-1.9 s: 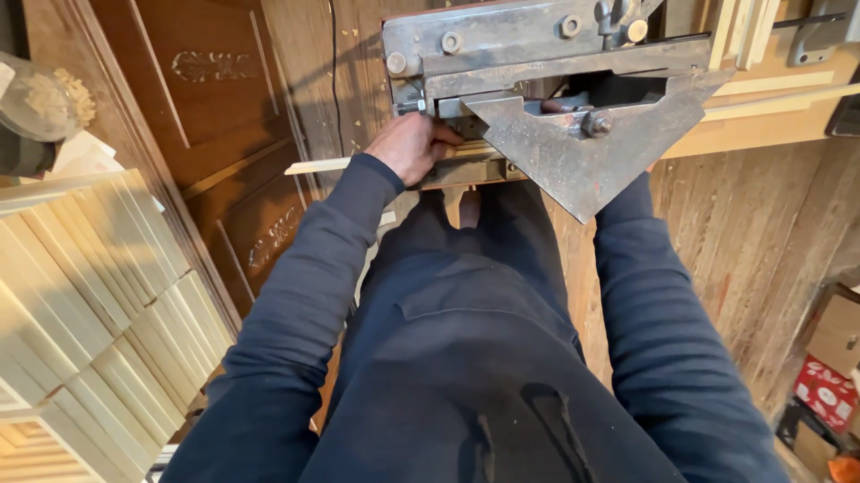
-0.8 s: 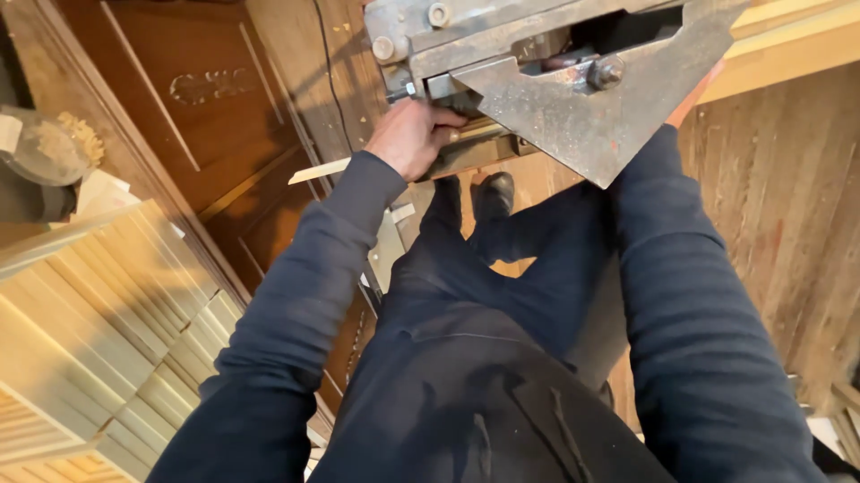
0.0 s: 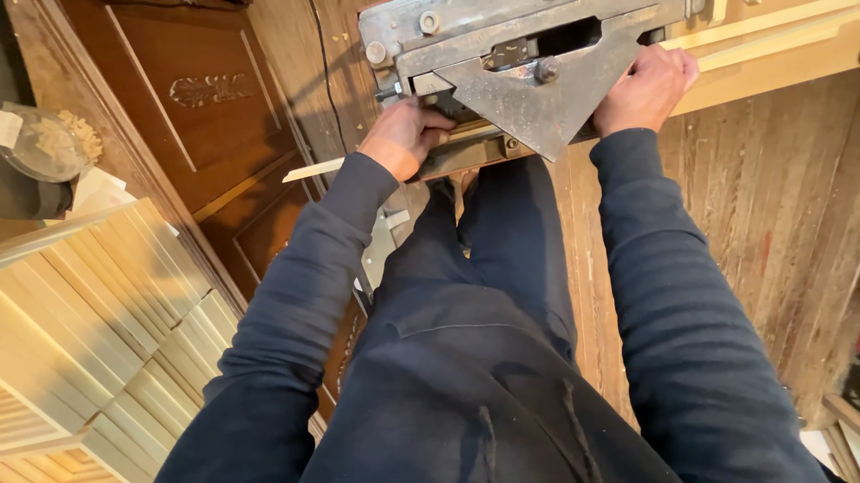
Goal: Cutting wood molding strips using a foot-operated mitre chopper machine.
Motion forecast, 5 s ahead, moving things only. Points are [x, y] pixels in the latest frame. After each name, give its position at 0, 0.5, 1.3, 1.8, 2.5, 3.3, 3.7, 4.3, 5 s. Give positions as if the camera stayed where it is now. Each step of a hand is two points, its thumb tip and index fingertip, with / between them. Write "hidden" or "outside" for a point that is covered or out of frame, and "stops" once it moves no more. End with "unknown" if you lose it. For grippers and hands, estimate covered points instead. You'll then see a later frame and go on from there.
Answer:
short mitred wood molding strip: [390, 149] [391, 145] [386, 154] [341, 179] [373, 234] [469, 337] [428, 460] [343, 447] outside
short mitred wood molding strip: [390, 153] [391, 149] [386, 155] [357, 167] [351, 200] [440, 265] [432, 295] [364, 280] [367, 317]
small wooden block: hidden hidden hidden hidden hidden hidden [209, 326] [371, 301] [348, 329]
small wooden block: hidden hidden hidden hidden hidden [573, 274] [545, 338] [514, 343] [476, 349]
left hand: [439, 137]/[449, 124] [443, 134]/[452, 121] [436, 135]/[443, 124] [409, 152]/[419, 139] [417, 185]/[418, 160] [399, 228]/[400, 196] [227, 321]/[261, 315] [404, 288]/[398, 293] [365, 318]/[364, 325]
right hand: [625, 55]/[623, 64] [624, 54]/[622, 64] [630, 51]/[625, 54] [632, 58]/[638, 48] [571, 62]/[573, 89] [533, 242]/[523, 234] [500, 334]/[503, 316] [447, 316]/[462, 313] [439, 328]/[440, 317]

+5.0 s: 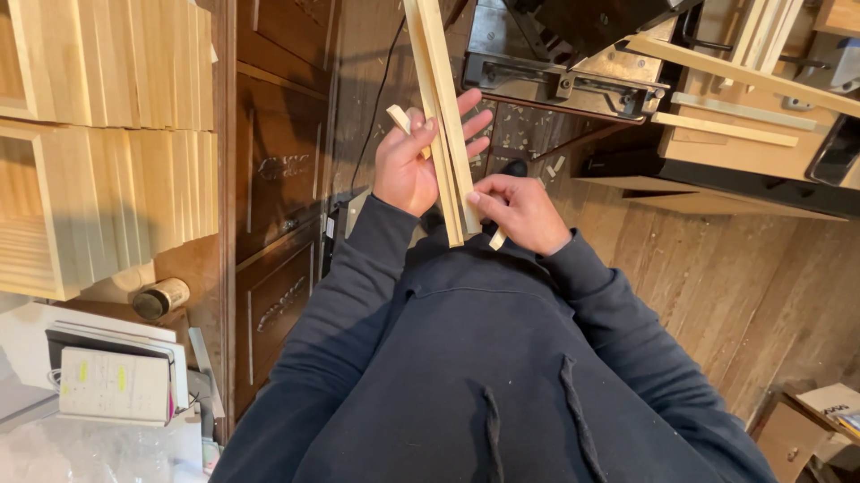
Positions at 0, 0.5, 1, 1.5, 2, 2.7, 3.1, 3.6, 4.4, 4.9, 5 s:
short mitred wood molding strip: [446, 114] [521, 141] [749, 143] [709, 123] [735, 125] stops
short mitred wood molding strip: [433, 121] [488, 170] [487, 137] [508, 176] [518, 180] [494, 191] [529, 184] [648, 154] [699, 135] [698, 113] [706, 97]
long wood molding strip: [800, 93] [800, 93] [800, 93] [800, 93] [800, 93] [800, 93] outside outside outside outside outside
small wooden block: [406, 127] [471, 198] [458, 164] [498, 189] [512, 194] [492, 198] [520, 196] [637, 172] [689, 144] [695, 122] [710, 105]
small wooden block: [499, 239] [503, 229] [684, 214] [689, 153] [662, 191] [658, 160] [760, 102] [780, 91] [787, 110] [774, 103] hidden
left hand: [430, 121]/[425, 130] [466, 184]/[468, 175] [470, 163]/[447, 158] [510, 191]/[524, 156] [523, 191]/[534, 164] [506, 203]/[497, 188] [522, 202]/[543, 174] [634, 167]/[644, 149] [685, 139]/[681, 132] [677, 118]/[675, 110] [693, 103]/[689, 95]
right hand: [474, 197]/[473, 197] [493, 178]/[482, 178] [713, 163]/[699, 174] [713, 133]/[693, 145] [692, 166]/[662, 176] [655, 168]/[656, 160] [756, 85]/[762, 83] [786, 86]/[783, 79] [788, 101]/[764, 68] [772, 103]/[745, 74] [764, 100]/[740, 77]

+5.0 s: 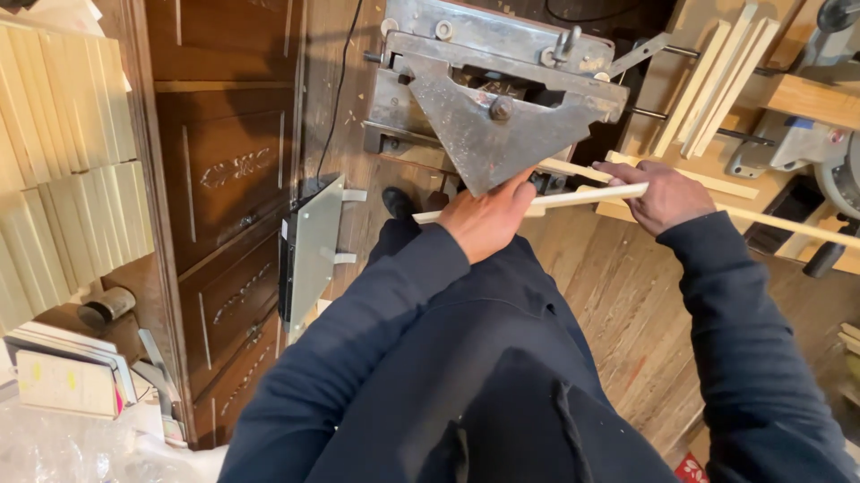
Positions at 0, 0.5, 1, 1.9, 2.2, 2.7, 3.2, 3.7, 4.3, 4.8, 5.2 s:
short mitred wood molding strip: [529, 204] [538, 189] [530, 196] [518, 195] [517, 193] [516, 193] [515, 193] [516, 193] [515, 193] [514, 194] [525, 192]
long wood molding strip: [746, 215] [771, 204] [790, 210] [773, 208] [770, 209] [770, 211] [764, 206] [755, 209] [757, 203] [747, 199] [754, 204]
small wooden block: [532, 212] [544, 197] stops
left hand: [518, 207]/[514, 200] [533, 186]/[533, 178] [531, 199]/[534, 189] [527, 196]/[527, 187] [527, 195]/[528, 182] stops
right hand: [619, 189]/[599, 161] [651, 166]/[631, 149] [610, 147]/[601, 128] [572, 147]/[571, 133] [576, 153]/[560, 143] [558, 164]/[552, 150] [556, 161]/[551, 146] [562, 158]/[555, 145] [561, 162]/[558, 147] [561, 161]/[556, 148] [608, 159]/[606, 161]

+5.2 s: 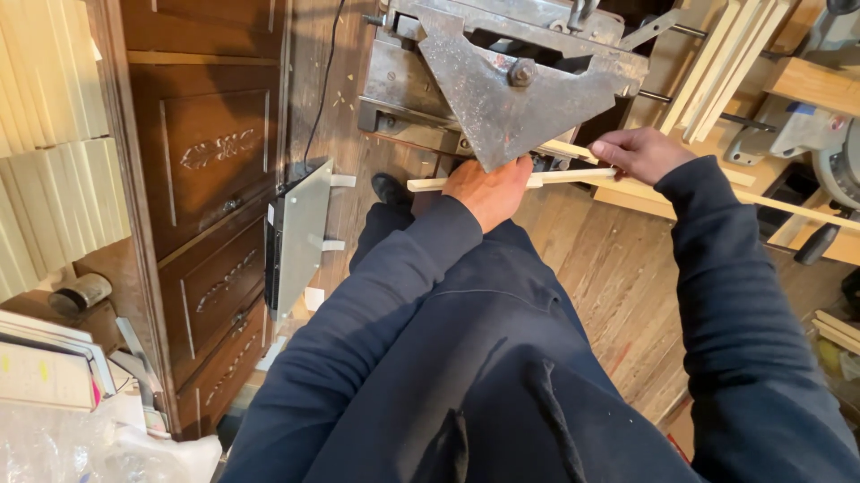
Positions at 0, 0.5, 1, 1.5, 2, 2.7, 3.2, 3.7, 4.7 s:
long wood molding strip: [746, 196] [742, 188] [748, 187] [761, 184] [771, 186] [766, 182] [766, 183] [764, 182] [772, 185]
left hand: [517, 177]/[514, 171] [519, 183]/[517, 179] [524, 182]/[520, 178] [528, 177]/[526, 171] [535, 175]/[540, 153] [530, 182]/[527, 176] stops
right hand: [595, 147]/[592, 150] [582, 140]/[581, 150] [570, 139]/[586, 160] [575, 135]/[590, 152] [592, 135]/[584, 138] [580, 140]/[594, 162] [580, 138]/[595, 161] [578, 135]/[592, 156] [575, 132]/[594, 157]

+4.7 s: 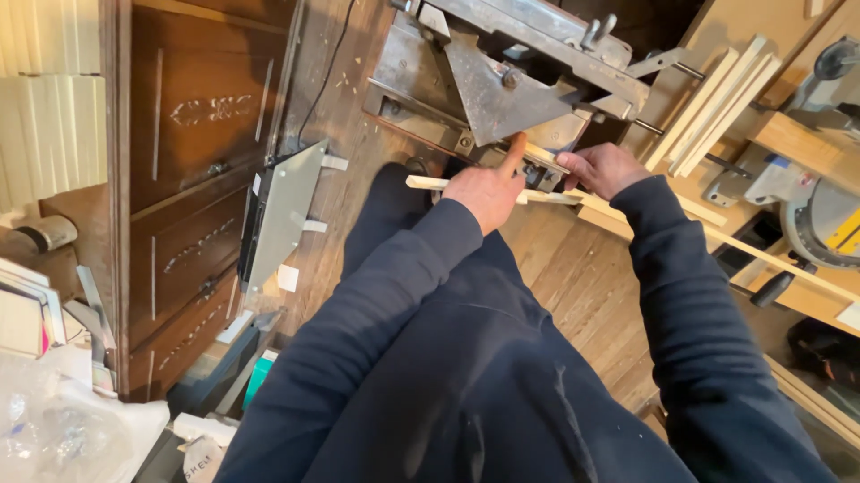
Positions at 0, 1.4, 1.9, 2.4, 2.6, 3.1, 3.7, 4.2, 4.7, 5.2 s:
short mitred wood molding strip: [494, 190] [497, 186] [500, 186] [477, 198] [376, 186] [154, 46] [156, 100] [242, 105] [238, 69] [281, 98]
long wood molding strip: [719, 236] [732, 255] [727, 256] [677, 288] [599, 289] [467, 165] [525, 171] [514, 167] stops
small wooden block: [520, 199] [525, 199] [526, 201] [505, 225] [415, 216] [208, 70] [132, 119] [222, 155] [210, 126] [251, 148]
left hand: [510, 195]/[509, 187] [511, 195]/[512, 189] [515, 191]/[513, 187] [492, 213]/[494, 196] [409, 198]/[414, 173] [197, 50]/[184, 57] [153, 122]/[181, 123] [241, 153]/[266, 161] [226, 121]/[268, 127] [269, 152]/[280, 148]
right hand: [558, 159]/[572, 185] [562, 164]/[572, 190] [575, 172]/[576, 188] [573, 217]/[570, 221] [482, 226]/[497, 235] [476, 175]/[472, 159] [484, 156]/[490, 153] [464, 158]/[478, 144] [467, 157]/[478, 144] [471, 156]/[484, 141]

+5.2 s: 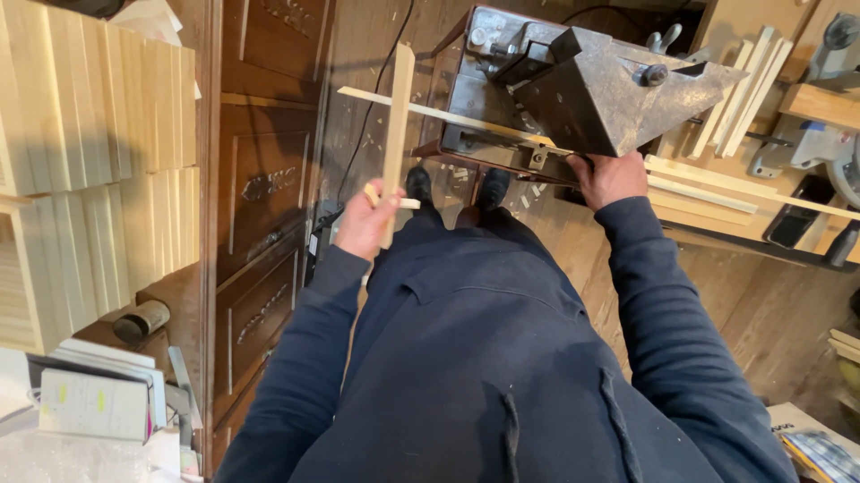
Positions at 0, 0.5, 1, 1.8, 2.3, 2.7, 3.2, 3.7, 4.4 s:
short mitred wood molding strip: [395, 145] [405, 103] [436, 97] [429, 97] [401, 96] [399, 103] [406, 103] [409, 108] [411, 95]
long wood molding strip: [618, 160] [622, 156] [621, 151] [608, 145] [574, 144] [568, 155] [545, 158] [550, 168] [583, 146]
small wooden block: [374, 195] [384, 148] [395, 98] [400, 101] [302, 160] [307, 115] [327, 101] [325, 105] [395, 126]
left hand: [392, 195]/[397, 190] [370, 148]/[370, 143] [389, 84]/[403, 80] [389, 87]/[389, 85] [299, 145]/[321, 172] [313, 98]/[311, 80] [345, 91]/[337, 83] [340, 91]/[338, 83] [397, 137]/[409, 141]
right hand: [571, 159]/[580, 143] [575, 154]/[584, 142] [576, 151]/[585, 132] [468, 143]/[480, 99] [452, 150]/[454, 102] [453, 159]/[459, 109] [458, 162]/[465, 115] [461, 164]/[467, 119] [462, 142]/[469, 102]

